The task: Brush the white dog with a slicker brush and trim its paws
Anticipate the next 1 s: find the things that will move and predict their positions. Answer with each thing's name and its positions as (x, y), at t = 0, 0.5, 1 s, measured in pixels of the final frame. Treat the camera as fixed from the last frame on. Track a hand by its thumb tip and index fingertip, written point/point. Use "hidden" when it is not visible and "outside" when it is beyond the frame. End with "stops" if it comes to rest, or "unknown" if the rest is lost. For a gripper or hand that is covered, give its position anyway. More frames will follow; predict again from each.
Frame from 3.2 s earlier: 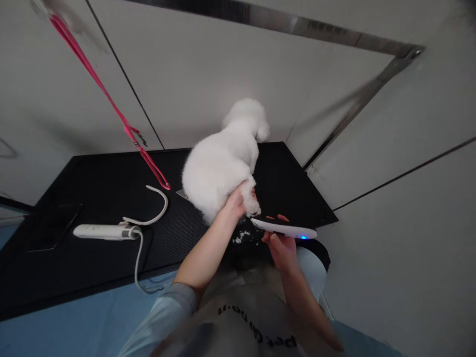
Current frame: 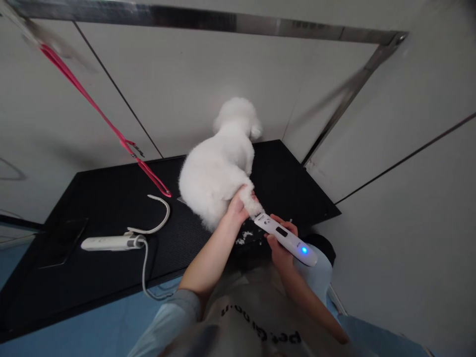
right hand: (269, 234)/(281, 228) (272, 231)/(284, 225) (264, 243)/(274, 233)

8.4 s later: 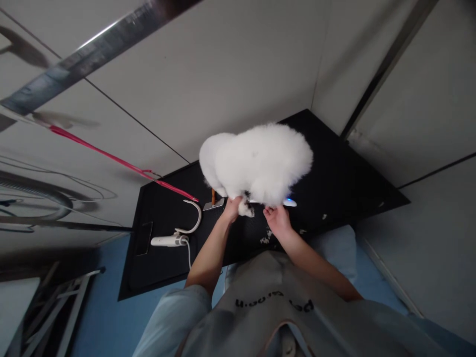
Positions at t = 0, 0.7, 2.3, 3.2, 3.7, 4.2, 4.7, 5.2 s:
white and black cordless pet clipper: (279, 202) (267, 202) (274, 202) (271, 200) (276, 196) (269, 199) (267, 200) (262, 203)
right hand: (274, 198)/(275, 201) (269, 200)/(271, 199) (274, 198)/(274, 198) (271, 200)/(269, 198) (274, 196)/(273, 194) (260, 204)/(258, 198) (262, 207)/(256, 201) (260, 209)/(255, 201)

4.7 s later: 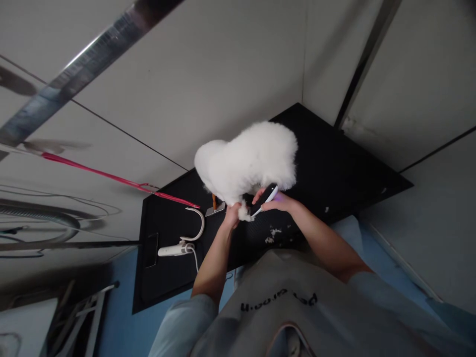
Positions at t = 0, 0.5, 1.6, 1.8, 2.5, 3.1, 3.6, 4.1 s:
fluffy white dog: (242, 164) (240, 163) (239, 161) (239, 161) (239, 160) (239, 159) (239, 159) (232, 154)
right hand: (261, 208)/(254, 202) (258, 209)/(253, 202) (266, 201)/(265, 190) (266, 202)/(264, 191) (262, 199)/(255, 195) (262, 197)/(263, 203) (259, 199)/(261, 197) (261, 188)/(264, 189)

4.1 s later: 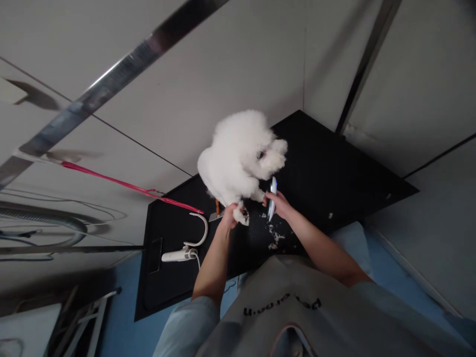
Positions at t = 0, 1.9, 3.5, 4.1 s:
white and black cordless pet clipper: (272, 198) (282, 223) (266, 193) (261, 208)
fluffy white dog: (235, 161) (202, 201) (199, 195) (201, 192)
right hand: (264, 194)/(267, 194) (280, 217)/(281, 217) (259, 197)/(261, 193) (262, 205)/(261, 205)

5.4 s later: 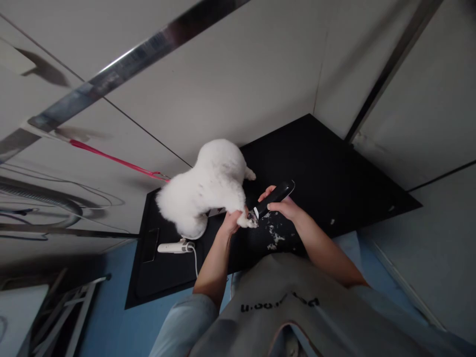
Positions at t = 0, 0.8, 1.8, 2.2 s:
left hand: (245, 204)/(245, 215) (247, 211)/(247, 207) stops
right hand: (266, 208)/(266, 197) (259, 199)/(264, 195) (257, 204)/(261, 196) (261, 202)/(263, 194)

